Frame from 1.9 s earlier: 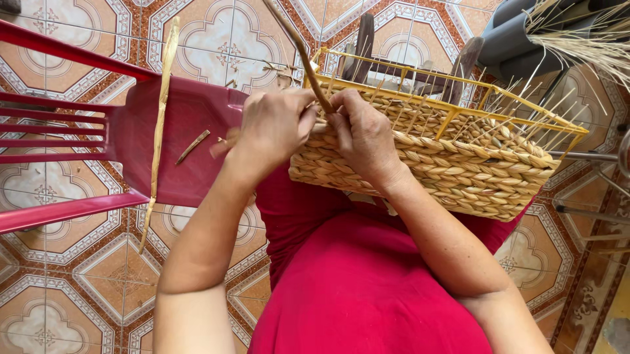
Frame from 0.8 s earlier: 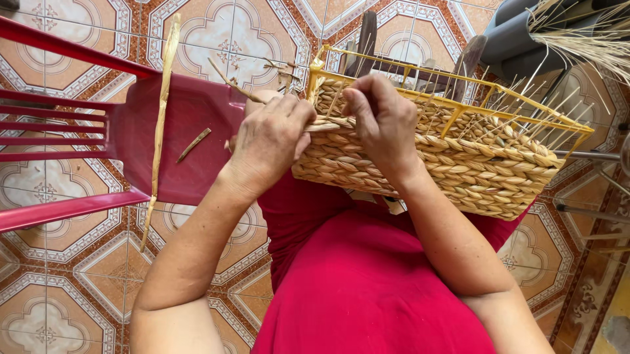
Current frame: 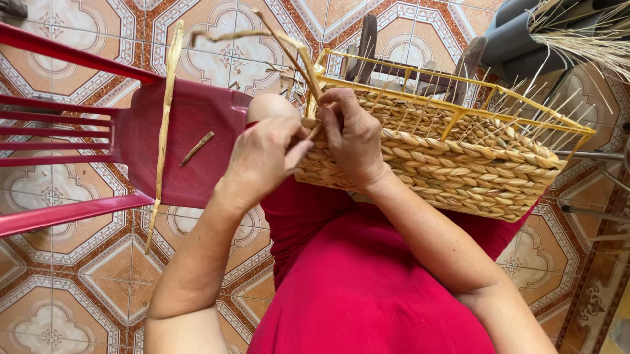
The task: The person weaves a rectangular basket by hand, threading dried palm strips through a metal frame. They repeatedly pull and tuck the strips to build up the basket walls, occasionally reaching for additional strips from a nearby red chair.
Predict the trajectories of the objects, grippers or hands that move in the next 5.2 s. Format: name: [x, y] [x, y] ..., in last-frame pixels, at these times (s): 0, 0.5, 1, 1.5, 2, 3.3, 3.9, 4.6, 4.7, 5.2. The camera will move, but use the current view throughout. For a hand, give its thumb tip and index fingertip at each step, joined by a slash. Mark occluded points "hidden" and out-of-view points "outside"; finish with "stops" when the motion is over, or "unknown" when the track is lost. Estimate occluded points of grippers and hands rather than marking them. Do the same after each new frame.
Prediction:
woven basket with yellow metal frame: [437, 143] [435, 143] [432, 140] [433, 140] [432, 141] [469, 153] [445, 205] [456, 223] [451, 220] [444, 214]
twisted dried palm strip: [261, 34] [307, 24] [393, 77] [242, 103] [266, 96] [304, 107] [439, 346] [440, 350] outside outside
left hand: [306, 144]/[298, 136] [303, 101]/[318, 92] [266, 91]/[275, 83] [186, 92]/[189, 83] [219, 115]/[215, 109] [288, 92]/[299, 85] [351, 213]/[338, 157] [448, 304]/[454, 295] [505, 311]/[522, 299] [564, 351]/outside
right hand: [322, 103]/[326, 94] [318, 124]/[311, 110] [381, 134]/[370, 125] [399, 137]/[392, 130] [314, 108]/[318, 99] [346, 101]/[352, 97] [602, 262]/[611, 271] [559, 284]/[581, 285] [555, 281]/[575, 281] [558, 279]/[562, 277]

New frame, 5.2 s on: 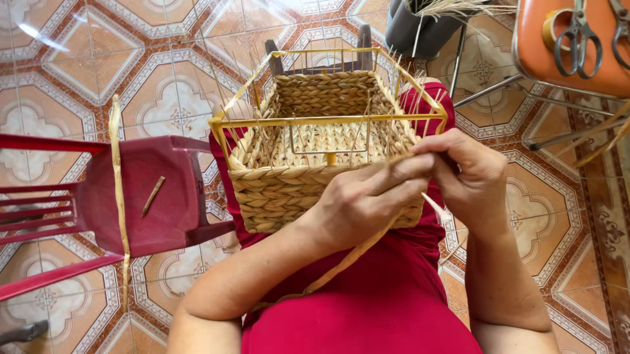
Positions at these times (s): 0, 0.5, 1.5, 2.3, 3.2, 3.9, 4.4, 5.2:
woven basket with yellow metal frame: [328, 143] [333, 141] [351, 132] [333, 140] [333, 140] [332, 142] [335, 143] [338, 142]
long pale dried palm strip: [120, 200] [120, 200] [95, 173] [255, 219] [271, 216] [249, 234] [263, 224] [221, 243]
twisted dried palm strip: [345, 264] [354, 245] [348, 238] [348, 238] [348, 238] [348, 238] [348, 238] [380, 165]
left hand: [417, 187]/[425, 176] [350, 184]/[358, 170] [113, 190]/[121, 188] [194, 246]/[199, 226] [380, 206]/[385, 190] [413, 175]/[411, 155] [419, 180]/[415, 152] [362, 178]/[371, 162]
right hand: [427, 151]/[423, 146] [423, 150]/[433, 149] [465, 143]/[463, 122] [419, 168]/[416, 162] [451, 167]/[458, 150] [417, 193]/[431, 188] [419, 151]/[425, 147] [401, 162]/[398, 150]

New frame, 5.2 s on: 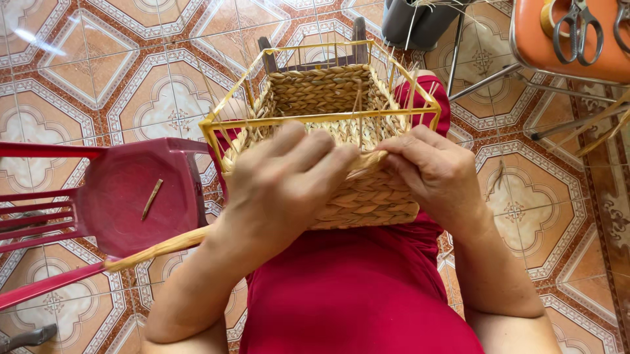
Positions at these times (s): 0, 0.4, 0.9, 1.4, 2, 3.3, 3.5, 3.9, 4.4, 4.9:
long pale dried palm strip: [197, 237] [233, 254] [256, 221] [353, 209] [223, 236] [166, 144] [174, 99] [223, 159] [199, 215] [166, 198]
twisted dried palm strip: [366, 159] [243, 177] [228, 265] [254, 191] [227, 217] [226, 238] hidden hidden hidden [214, 190]
left hand: [342, 171]/[348, 154] [377, 170]/[375, 142] [383, 183]/[391, 168] [341, 182]/[331, 152] [335, 191]/[351, 157] [365, 155]/[344, 163] [365, 166]/[355, 166] [327, 173]/[316, 145] [350, 198]/[316, 187] [328, 175]/[325, 172]
right hand: [388, 156]/[384, 144] [392, 149]/[395, 141] [392, 155]/[386, 145] [388, 143]/[397, 141] [385, 183]/[386, 153] [386, 152]/[383, 139] [386, 144]/[386, 134] [366, 159]/[368, 151] [367, 146]/[376, 140] [347, 175]/[344, 158]

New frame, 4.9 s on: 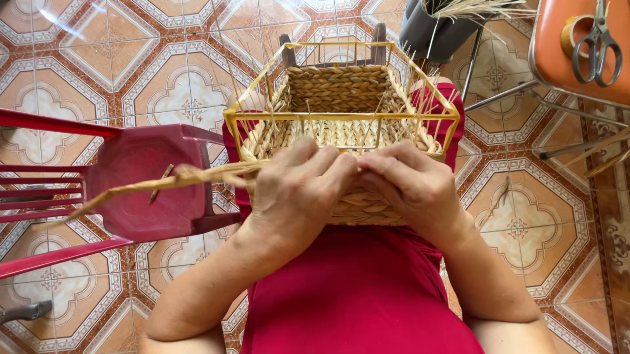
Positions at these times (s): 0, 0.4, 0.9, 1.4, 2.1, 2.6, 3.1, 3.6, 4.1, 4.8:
long pale dried palm strip: [187, 179] [176, 183] [366, 177] [349, 186] [248, 233] [247, 214] [161, 181] [175, 115] [228, 258] [308, 249]
twisted dried palm strip: [231, 177] [295, 70] [398, 74] [244, 152] [258, 176] [245, 158] [238, 188] [232, 218] hidden hidden
left hand: [347, 171]/[345, 167] [361, 173]/[356, 162] [365, 158]/[369, 147] [342, 166]/[336, 153] [331, 190]/[348, 150] [335, 173]/[339, 154] [308, 172]/[310, 154] [361, 190]/[352, 184] [360, 173]/[356, 154] [359, 172]/[354, 159]
right hand: [365, 173]/[364, 156] [379, 154]/[383, 144] [389, 154]/[390, 142] [366, 163]/[370, 155] [386, 166]/[386, 155] [369, 160]/[361, 149] [365, 152]/[374, 138] [369, 157]/[369, 149] [389, 174]/[375, 149] [366, 164]/[363, 167]

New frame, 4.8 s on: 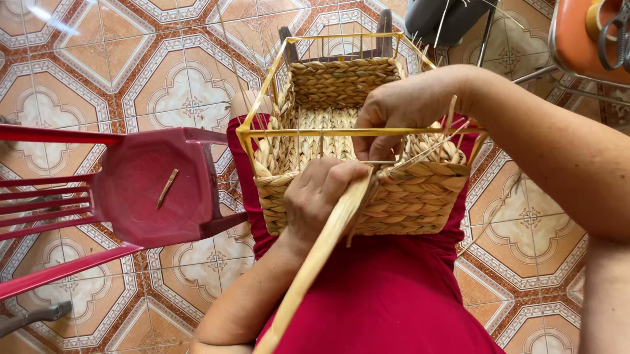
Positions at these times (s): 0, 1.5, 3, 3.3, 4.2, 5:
woven basket with yellow metal frame: [356, 138] [356, 139] [357, 132] [351, 138] [351, 138] [355, 105]
long pale dried palm strip: [315, 261] [371, 146] [191, 246] [176, 266] [142, 177] [186, 195]
left hand: [367, 178]/[362, 167] [367, 179]/[367, 166] [168, 279]/[156, 242] [296, 216]/[273, 174] [258, 168]/[273, 170] [289, 163]/[287, 157]
right hand: [373, 168]/[370, 169] [381, 124]/[377, 125] [362, 118]/[350, 117] [481, 59]/[482, 32] [427, 134]/[433, 124] [481, 107]/[470, 112]

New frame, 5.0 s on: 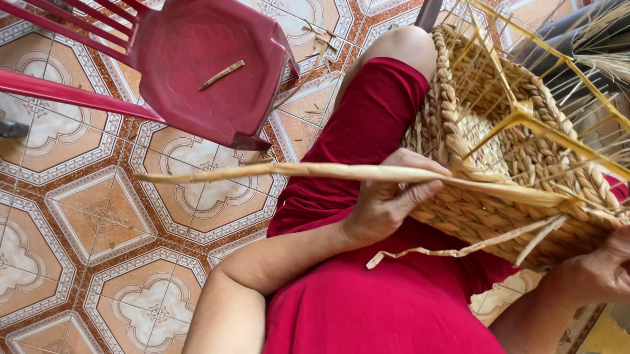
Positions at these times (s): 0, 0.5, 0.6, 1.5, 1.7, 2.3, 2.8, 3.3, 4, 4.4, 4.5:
woven basket with yellow metal frame: [522, 157] [574, 211] [582, 218] [586, 220] [582, 216] [593, 225] [592, 225] [598, 230] [580, 222] [605, 230] [603, 230]
long pale dried palm strip: [345, 172] [358, 173] [358, 173] [348, 168] [333, 237] [516, 220] [486, 240] [312, 168] [531, 92] [338, 198] [332, 217]
twisted dried palm strip: [458, 252] [526, 271] [527, 263] [589, 122] [532, 175] [461, 156] [429, 171] [398, 175] [430, 175] hidden hidden
left hand: [437, 184]/[440, 178] [521, 287]/[504, 264] [543, 281]/[524, 251] [533, 222]/[543, 219] [519, 243]/[526, 238] [540, 259]/[563, 259] [496, 216]/[517, 208] [493, 221]/[520, 212] [522, 237]/[519, 229] [480, 227]/[492, 212] [476, 232]/[477, 219]
right hand: outside/[610, 226] [618, 270]/[624, 267] [609, 274]/[615, 269] [559, 226]/[583, 222] [555, 231]/[575, 228] [554, 221]/[566, 217] [564, 226]/[578, 228] [519, 235]/[543, 224] [545, 218]/[552, 211] [538, 225]/[551, 226] [541, 223]/[553, 225]

